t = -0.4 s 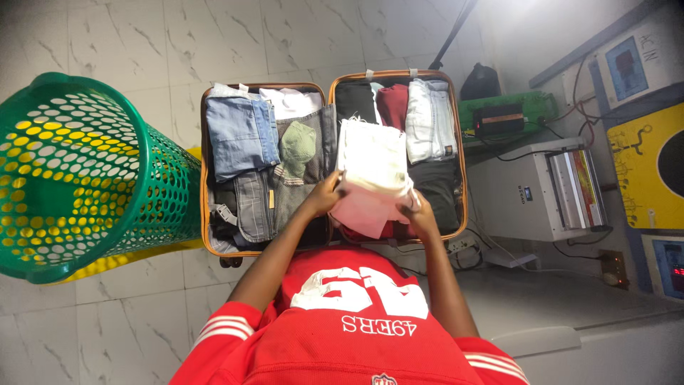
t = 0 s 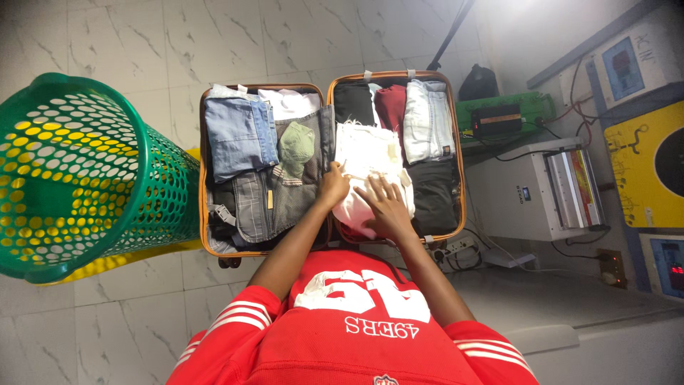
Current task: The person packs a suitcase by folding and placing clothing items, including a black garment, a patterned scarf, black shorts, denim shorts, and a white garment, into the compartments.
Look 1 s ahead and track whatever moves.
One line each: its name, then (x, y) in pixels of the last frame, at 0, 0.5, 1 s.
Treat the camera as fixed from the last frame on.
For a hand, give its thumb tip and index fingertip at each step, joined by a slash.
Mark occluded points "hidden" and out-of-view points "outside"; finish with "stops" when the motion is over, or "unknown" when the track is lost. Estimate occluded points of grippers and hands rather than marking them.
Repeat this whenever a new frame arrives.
right hand: (366, 225)/(360, 187) (382, 172)/(381, 145) (381, 167)/(380, 150)

